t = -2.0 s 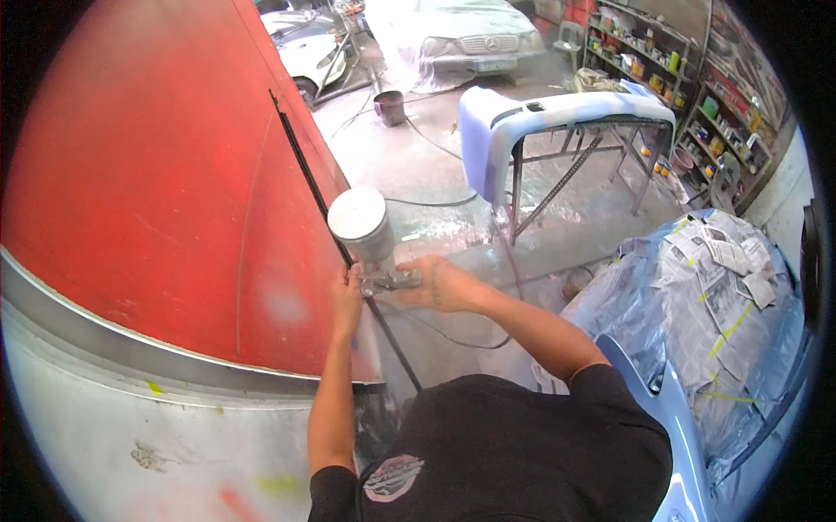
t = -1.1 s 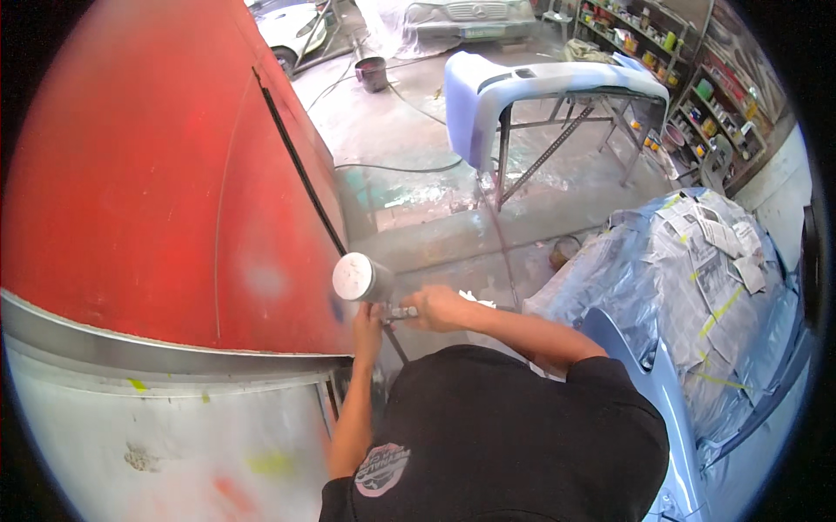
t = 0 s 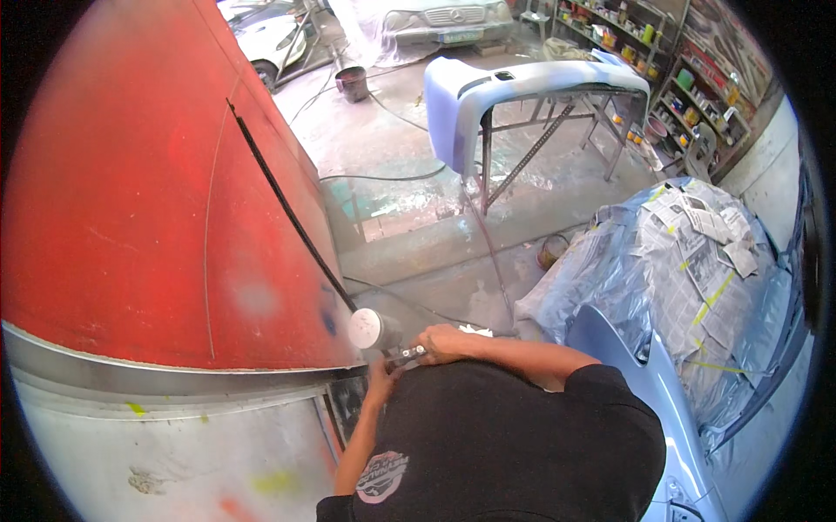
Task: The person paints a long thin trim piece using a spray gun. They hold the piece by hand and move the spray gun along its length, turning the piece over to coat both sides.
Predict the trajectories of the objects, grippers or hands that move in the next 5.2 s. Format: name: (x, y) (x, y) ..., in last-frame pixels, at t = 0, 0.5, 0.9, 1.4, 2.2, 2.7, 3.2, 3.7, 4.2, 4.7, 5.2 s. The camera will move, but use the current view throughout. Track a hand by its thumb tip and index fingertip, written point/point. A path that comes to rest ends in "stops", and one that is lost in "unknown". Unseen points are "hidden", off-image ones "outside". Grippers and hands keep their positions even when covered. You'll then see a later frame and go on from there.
long thin black trim strip: (313, 251) (317, 248) (319, 245) (336, 258) (327, 240) (327, 235) (342, 233) (381, 276) (392, 310) (401, 302) (403, 300)
spray gun with white-lidded cup: (388, 342) (387, 346) (384, 347) (386, 352) (384, 337) (383, 336) (385, 336) (417, 351) (461, 382) (490, 379) (499, 373)
left hand: (398, 367)/(392, 362) (396, 368)/(389, 356) (393, 363)/(387, 350) (396, 372)/(391, 357) (391, 346)/(394, 350) (387, 344)/(388, 342) (388, 345)/(384, 335) (404, 357)/(406, 355) (411, 394)/(414, 393) (420, 369)/(423, 368) (419, 367)/(423, 364)
right hand: (422, 361)/(412, 352) (421, 362)/(414, 351) (418, 363)/(412, 355) (422, 365)/(422, 356) (420, 360)/(409, 350) (416, 359)/(411, 349) (417, 358)/(412, 349) (434, 373)/(422, 355) (462, 396)/(459, 386) (487, 395)/(484, 384) (492, 388)/(493, 381)

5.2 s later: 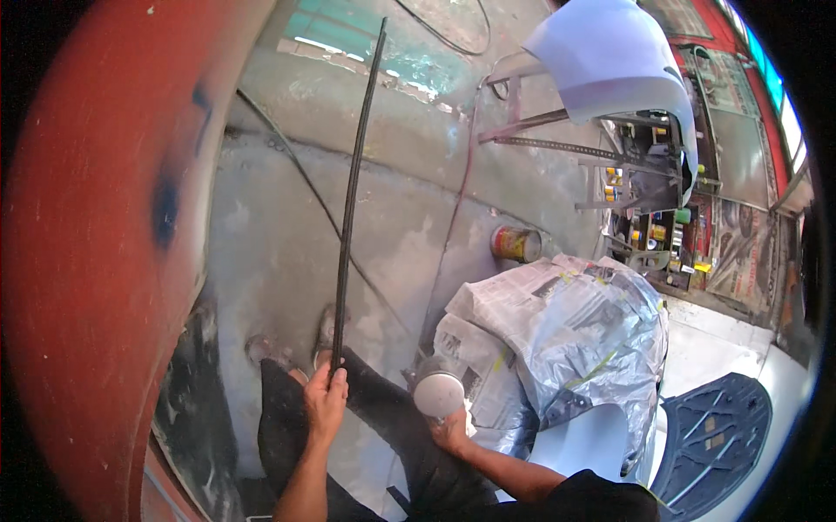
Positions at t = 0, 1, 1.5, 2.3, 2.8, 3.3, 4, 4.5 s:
long thin black trim strip: (350, 209) hidden hidden hidden hidden (84, 466) (117, 501) (67, 386)
spray gun with white-lidded cup: (439, 395) (527, 433) (592, 367) (557, 380) (527, 348) (489, 331) (520, 366) (541, 377)
left hand: (341, 372)/(344, 362) (476, 467)/(458, 458) (579, 406)/(574, 381) (370, 327)/(377, 310) (296, 407)/(301, 392) (312, 450)/(314, 433) (319, 473)/(308, 458) (317, 446)/(306, 433)
right hand: (423, 413)/(425, 403) (506, 475)/(518, 443) (562, 435)/(566, 384) (529, 448)/(529, 393) (489, 412)/(494, 370) (463, 385)/(465, 354) (494, 422)/(490, 390) (511, 438)/(510, 395)

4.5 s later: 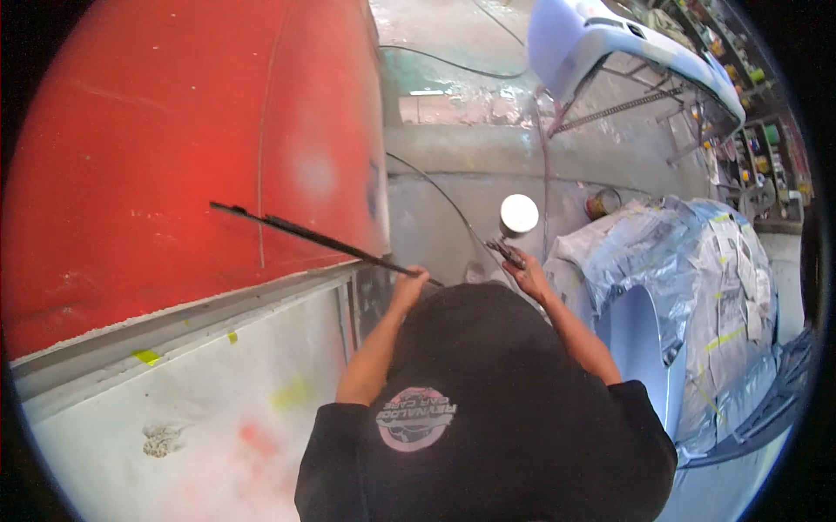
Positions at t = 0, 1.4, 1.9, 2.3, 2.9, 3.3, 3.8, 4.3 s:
long thin black trim strip: (333, 244) (399, 184) (396, 159) (396, 183) (390, 224) (385, 217) (425, 163) (657, 140)
spray gun with white-lidded cup: (513, 232) (512, 214) (512, 210) (513, 221) (503, 227) (499, 229) (512, 225) (525, 225)
left hand: (425, 273)/(424, 273) (465, 226)/(461, 227) (468, 206)/(465, 210) (463, 219)/(460, 222) (451, 255)/(450, 254) (451, 258)/(448, 259) (465, 212)/(455, 216) (572, 180)/(568, 159)
right hand: (503, 263)/(505, 246) (508, 254)/(510, 239) (506, 246)/(508, 229) (507, 257)/(509, 240) (498, 262)/(497, 243) (497, 264)/(497, 248) (504, 258)/(504, 249) (513, 255)/(515, 250)

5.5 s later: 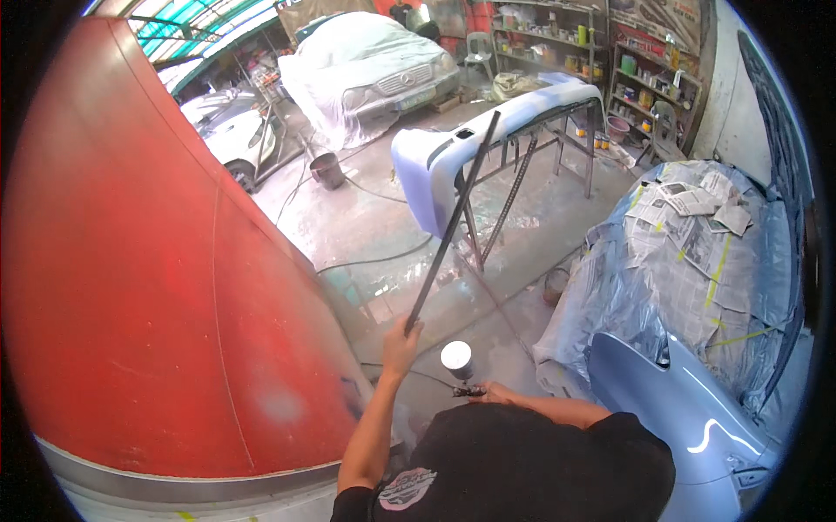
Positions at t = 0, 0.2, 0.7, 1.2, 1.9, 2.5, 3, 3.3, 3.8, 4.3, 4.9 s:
long thin black trim strip: (444, 245) (410, 262) (382, 278) (379, 262) (390, 279) (372, 304) (362, 311) (370, 279) (381, 267) (391, 299) (374, 336)
spray gun with white-lidded cup: (461, 372) (455, 377) (459, 374) (456, 376) (455, 378) (442, 365) (449, 365) (453, 366) (449, 365) (447, 342) (421, 355)
left hand: (419, 323)/(413, 316) (402, 308)/(396, 299) (387, 292)/(380, 281) (392, 318)/(395, 318) (405, 309)/(403, 307) (399, 349)/(399, 352) (366, 262)/(362, 260) (384, 236)/(384, 240) (392, 229)/(394, 232) (403, 325)/(399, 325) (403, 356)/(405, 357)
right hand: (468, 396)/(466, 388) (463, 404)/(463, 395) (465, 401)/(465, 392) (462, 404)/(463, 395) (462, 406)/(463, 394) (452, 395)/(451, 380) (455, 397)/(453, 385) (459, 398)/(455, 385) (457, 396)/(456, 382) (452, 379)/(452, 361) (433, 387)/(435, 371)

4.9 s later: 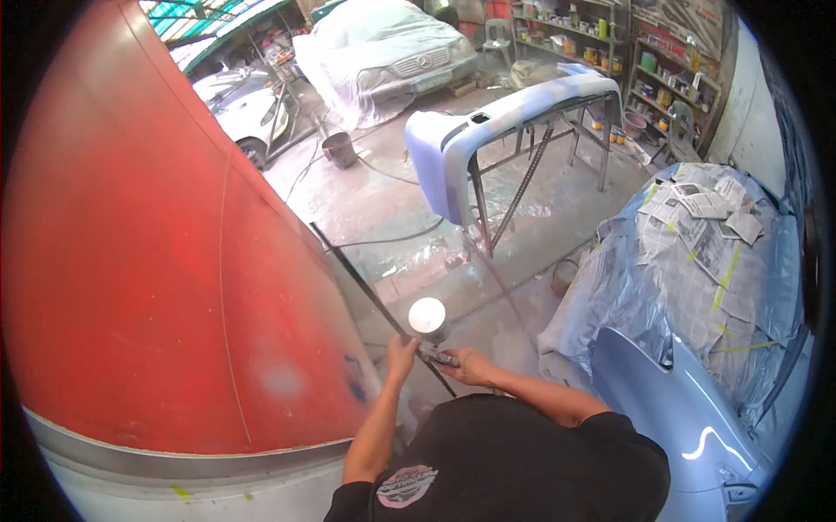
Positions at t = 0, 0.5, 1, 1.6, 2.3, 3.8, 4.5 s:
long thin black trim strip: (385, 315) (389, 324) (374, 335) (373, 336) (381, 345) (390, 345) (374, 337)
spray gun with white-lidded cup: (431, 337) (432, 334) (425, 333) (419, 332) (413, 333) (410, 325) (423, 326)
left hand: (414, 337)/(415, 338) (418, 343)/(420, 346) (407, 343)/(409, 346) (399, 342)/(397, 343) (395, 343)/(393, 343) (402, 352)/(402, 346) (391, 333)/(390, 337)
right hand: (441, 369)/(444, 354) (440, 366)/(443, 356) (435, 365)/(437, 352) (431, 365)/(431, 351) (426, 365)/(428, 351) (419, 358)/(417, 345) (433, 360)/(433, 347)

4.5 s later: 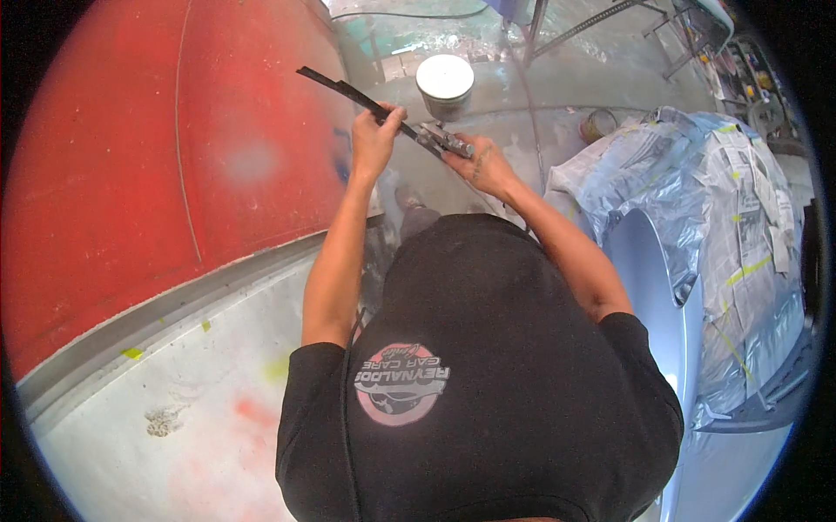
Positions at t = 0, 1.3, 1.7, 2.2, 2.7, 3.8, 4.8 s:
long thin black trim strip: (376, 111) (395, 130) (388, 117) (405, 126) (417, 134) (314, 88) (309, 110)
spray gun with white-lidded cup: (444, 111) (430, 96) (427, 95) (429, 88) (428, 87) (460, 103) (411, 111)
left hand: (400, 110)/(398, 115) (398, 134)/(399, 131) (397, 118)/(396, 116) (393, 103)/(392, 98) (401, 105)/(402, 100) (249, 27)/(286, 42) outside
right hand: (447, 157)/(450, 140) (432, 148)/(434, 131) (432, 146)/(435, 120) (431, 135)/(433, 114) (435, 139)/(436, 119) (456, 161)/(458, 143) (425, 168)/(424, 146)

